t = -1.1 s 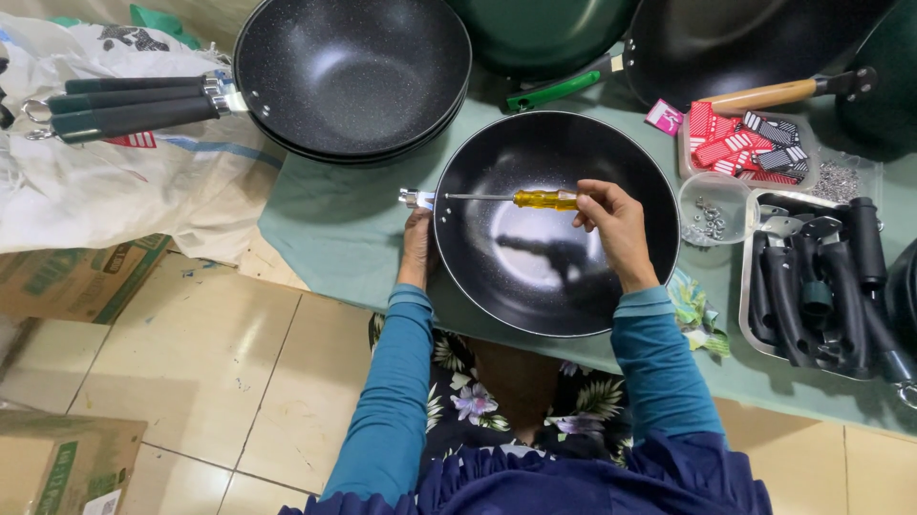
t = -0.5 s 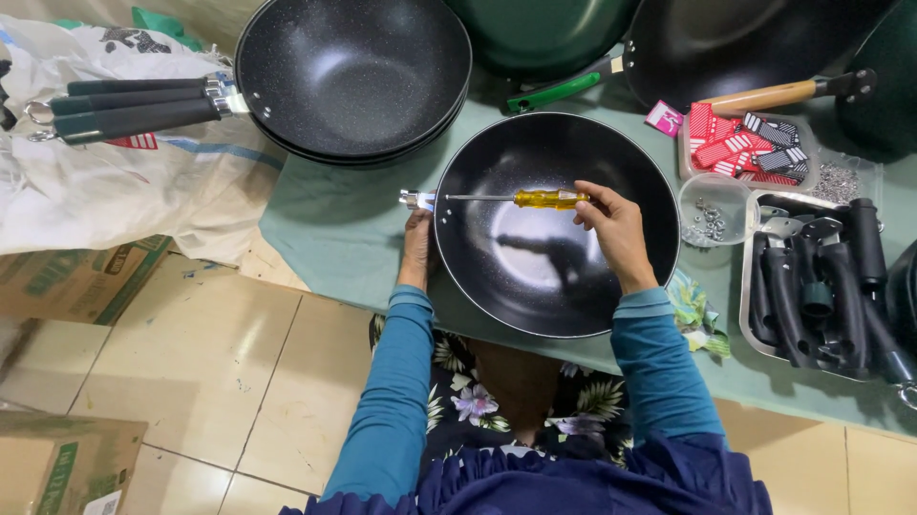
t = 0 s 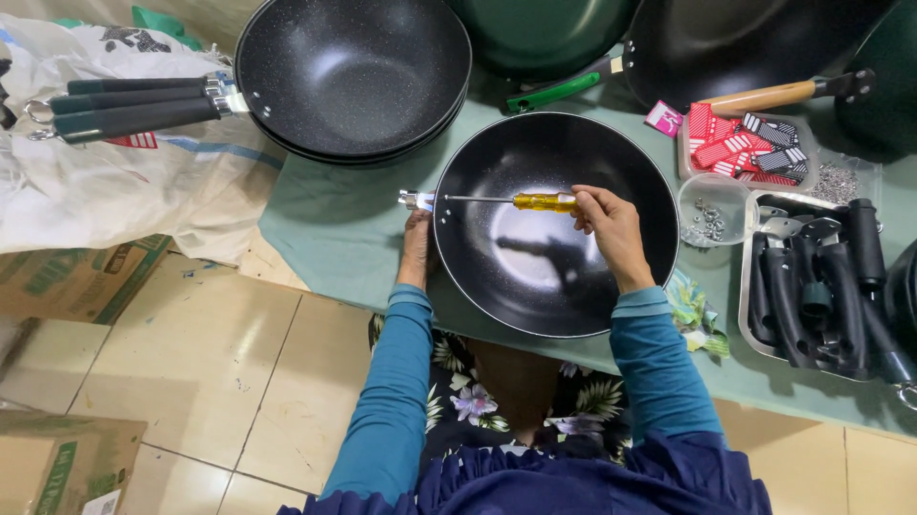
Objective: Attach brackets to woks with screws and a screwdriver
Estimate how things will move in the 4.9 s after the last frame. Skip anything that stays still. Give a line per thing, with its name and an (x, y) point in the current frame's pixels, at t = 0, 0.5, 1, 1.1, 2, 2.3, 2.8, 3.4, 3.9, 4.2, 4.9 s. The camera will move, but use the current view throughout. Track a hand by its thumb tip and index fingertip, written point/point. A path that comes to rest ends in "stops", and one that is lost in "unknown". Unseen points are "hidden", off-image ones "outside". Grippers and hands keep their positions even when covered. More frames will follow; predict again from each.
right hand: (580, 194)/(573, 188) (581, 206)/(579, 180) (578, 192)/(573, 189) (578, 191)/(573, 189) (580, 194)/(574, 186) (579, 201)/(575, 189) (584, 205)/(578, 196) (582, 205)/(577, 195) (580, 206)/(576, 192) (579, 213)/(577, 188) (572, 193)/(568, 199)

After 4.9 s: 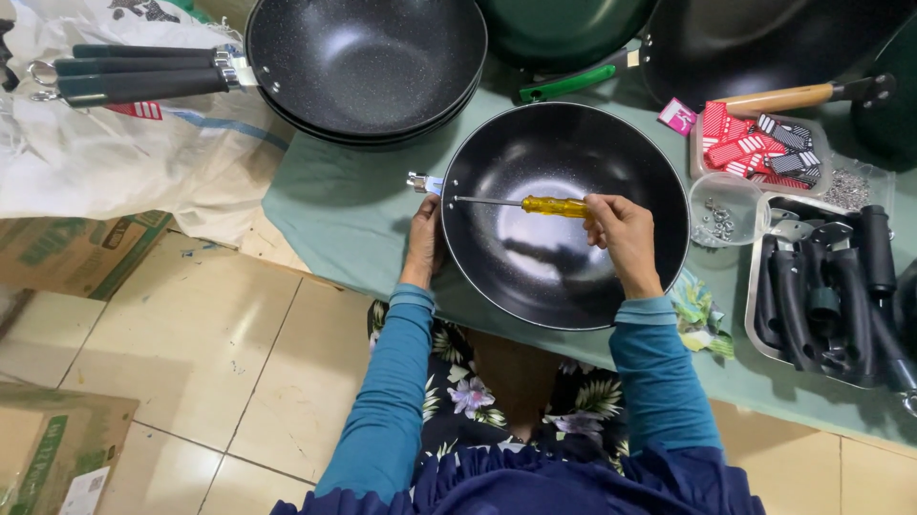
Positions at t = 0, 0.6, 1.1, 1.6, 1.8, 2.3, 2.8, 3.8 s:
right hand: (589, 195)/(584, 201) (587, 206)/(586, 186) (587, 193)/(585, 187) (586, 201)/(586, 182) (582, 198)/(581, 183) (579, 200)/(578, 175) (580, 191)/(577, 183) (581, 196)/(583, 178)

